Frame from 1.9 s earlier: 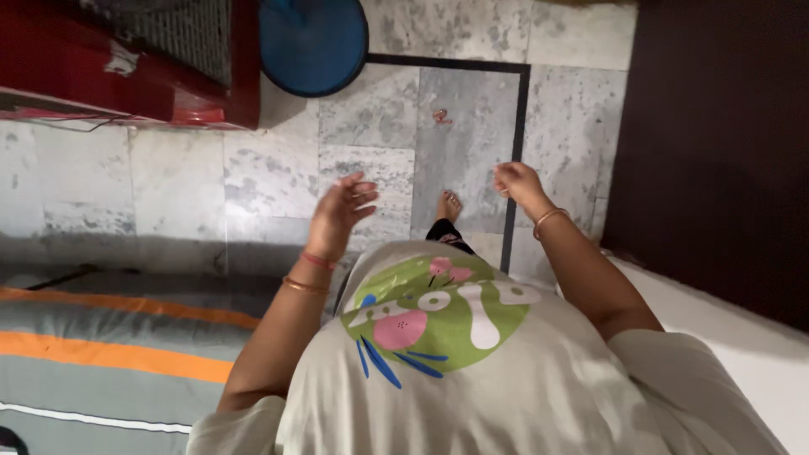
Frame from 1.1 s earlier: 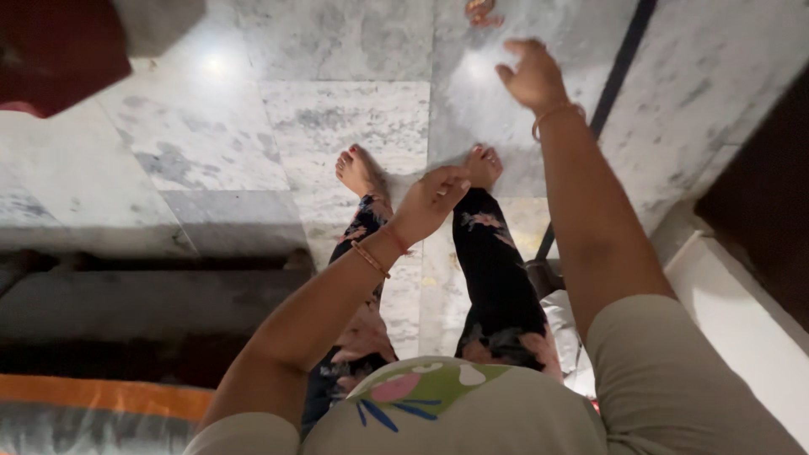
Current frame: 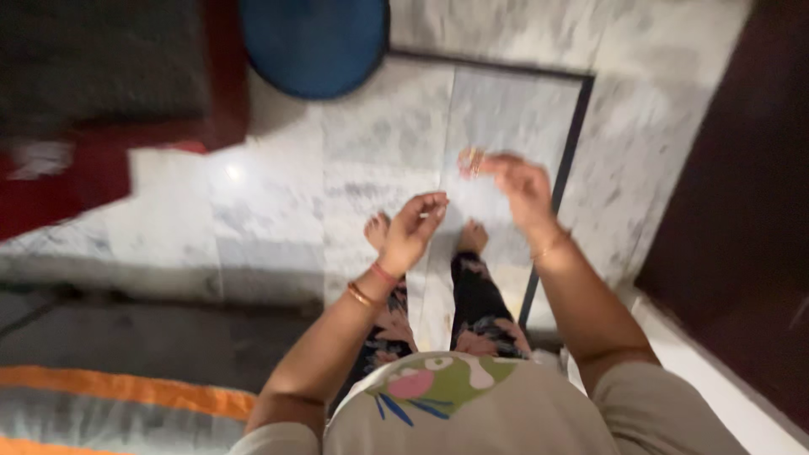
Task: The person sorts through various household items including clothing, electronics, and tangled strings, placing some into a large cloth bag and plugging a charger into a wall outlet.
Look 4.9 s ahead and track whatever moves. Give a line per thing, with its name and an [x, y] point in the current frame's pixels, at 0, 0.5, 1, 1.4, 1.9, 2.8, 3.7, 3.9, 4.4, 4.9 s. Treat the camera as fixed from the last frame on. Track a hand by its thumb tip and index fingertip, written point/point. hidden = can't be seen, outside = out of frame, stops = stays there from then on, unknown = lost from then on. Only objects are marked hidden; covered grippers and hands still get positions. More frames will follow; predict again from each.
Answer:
beaded thread bracelet: [471, 162] outside outside outside outside outside hidden hidden hidden hidden
left hand: [442, 215]/[444, 200] outside outside outside outside outside unknown
right hand: [498, 179]/[488, 169] outside outside outside outside outside unknown

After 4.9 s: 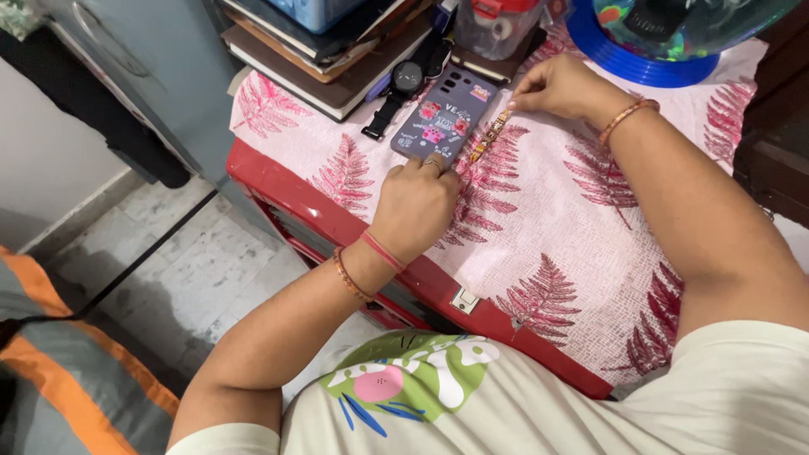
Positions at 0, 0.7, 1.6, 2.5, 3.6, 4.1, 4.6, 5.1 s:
left hand: [453, 189]/[445, 192] [233, 251]/[231, 229] [11, 344]/outside outside outside outside outside outside
right hand: [512, 109]/[515, 102] [317, 176]/[315, 162] outside outside outside outside outside outside

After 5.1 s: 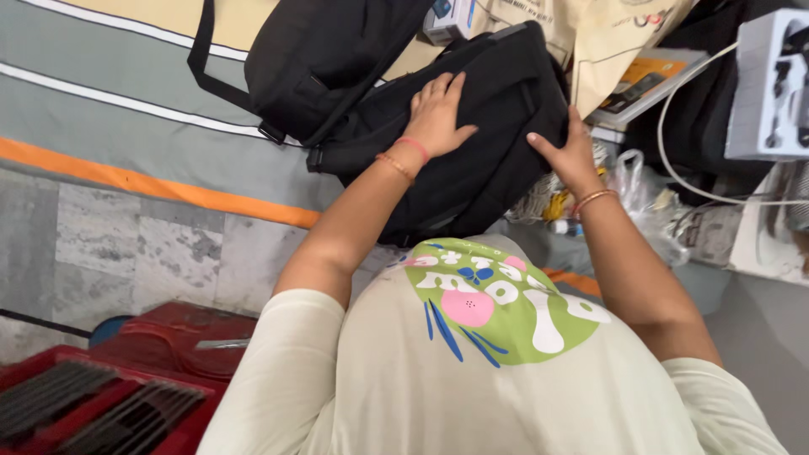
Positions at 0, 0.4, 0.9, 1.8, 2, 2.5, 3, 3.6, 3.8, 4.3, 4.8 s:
grey and black backpack: [455, 133] [436, 150] [410, 211] [97, 202] [98, 94] [174, 82] [179, 89] stops
white and blue air pump box: [451, 18] [451, 18] [451, 18] [451, 18] [451, 18] [451, 18] [451, 18] outside outside outside [199, 205]
left hand: [474, 129]/[459, 72] [497, 135]/[470, 117] [386, 277]/[364, 261] [212, 219]/[215, 211] [228, 184]/[230, 185] [265, 182]/[260, 186] [372, 159]/[368, 138] [389, 148]/[378, 126] [389, 151]/[379, 124] [379, 126]/[351, 77] [227, 238]/[141, 209]
right hand: [529, 138]/[573, 105] [511, 185]/[556, 139] [504, 184]/[512, 195] [71, 363]/[65, 319] [109, 193]/[117, 142] [259, 144]/[239, 116] [488, 62]/[493, 54] [458, 35]/[461, 43] [467, 29]/[479, 27] [462, 59]/[452, 17] [265, 222]/[211, 153]

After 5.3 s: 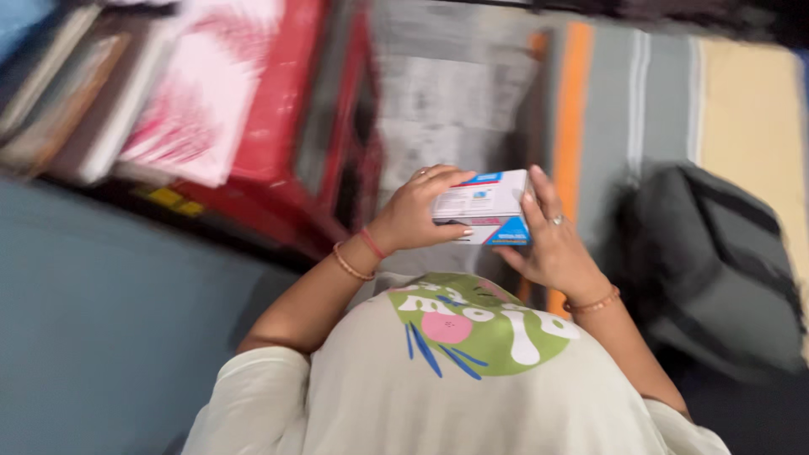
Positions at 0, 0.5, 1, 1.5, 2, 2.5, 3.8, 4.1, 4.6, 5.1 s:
white and blue air pump box: [483, 209] [365, 62] outside outside outside outside hidden hidden hidden hidden
left hand: [468, 232]/[472, 173] [332, 90]/[282, 29] [283, 56]/[224, 24] [279, 56]/[226, 33] [282, 58]/[228, 33] [330, 159]/[281, 135] outside outside outside outside
right hand: [499, 251]/[524, 194] [405, 94]/[393, 3] outside [162, 2]/outside outside [304, 86]/[263, 44] outside outside outside outside

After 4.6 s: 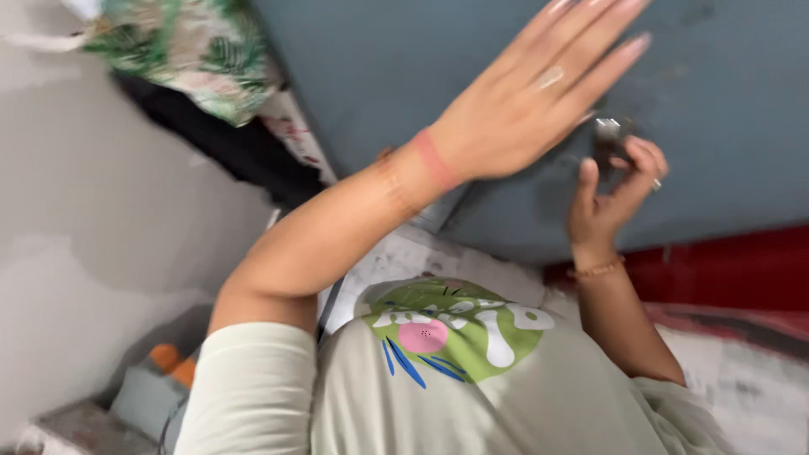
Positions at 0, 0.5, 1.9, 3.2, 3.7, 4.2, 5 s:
left hand: [566, 116]/[607, 51] [713, 66]/outside [264, 273]/[226, 252] outside outside outside outside
right hand: [583, 162]/[617, 148] [594, 142]/[587, 154] [329, 189]/[329, 191] outside outside outside outside

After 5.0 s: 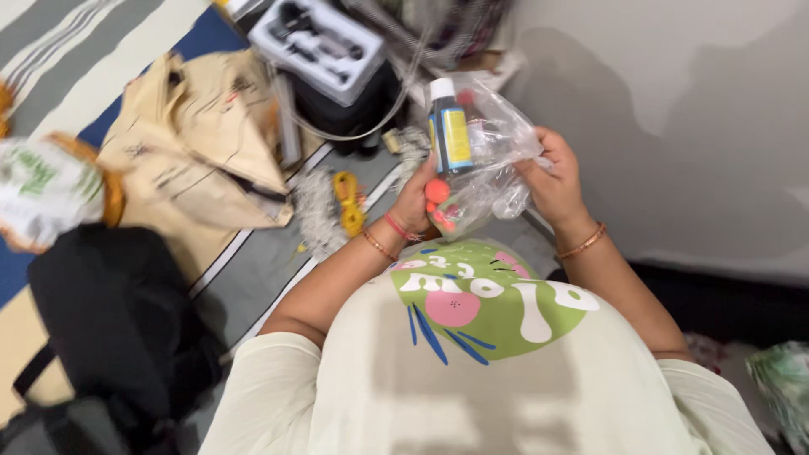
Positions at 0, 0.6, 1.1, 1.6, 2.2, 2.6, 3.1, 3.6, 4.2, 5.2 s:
clear plastic bag of small bottles: [474, 152] outside outside outside hidden hidden hidden hidden hidden hidden
large bundle of white string: [319, 215] [319, 215] [319, 215] [319, 215] [319, 215] [319, 215] [286, 215] [292, 197] [241, 223] [157, 65]
left hand: [432, 152]/[469, 147] outside outside outside [499, 101]/[490, 103] [342, 219]/[345, 208] [336, 219]/[287, 210] [349, 212]/[299, 196] [316, 230]/[290, 199] [242, 179]/[208, 173]
right hand: [517, 160]/[516, 138] outside outside outside [606, 64]/[602, 53] [452, 190]/[444, 178] [417, 196]/[410, 178] [407, 220]/[401, 199] [338, 243]/[321, 181] [266, 92]/[253, 82]

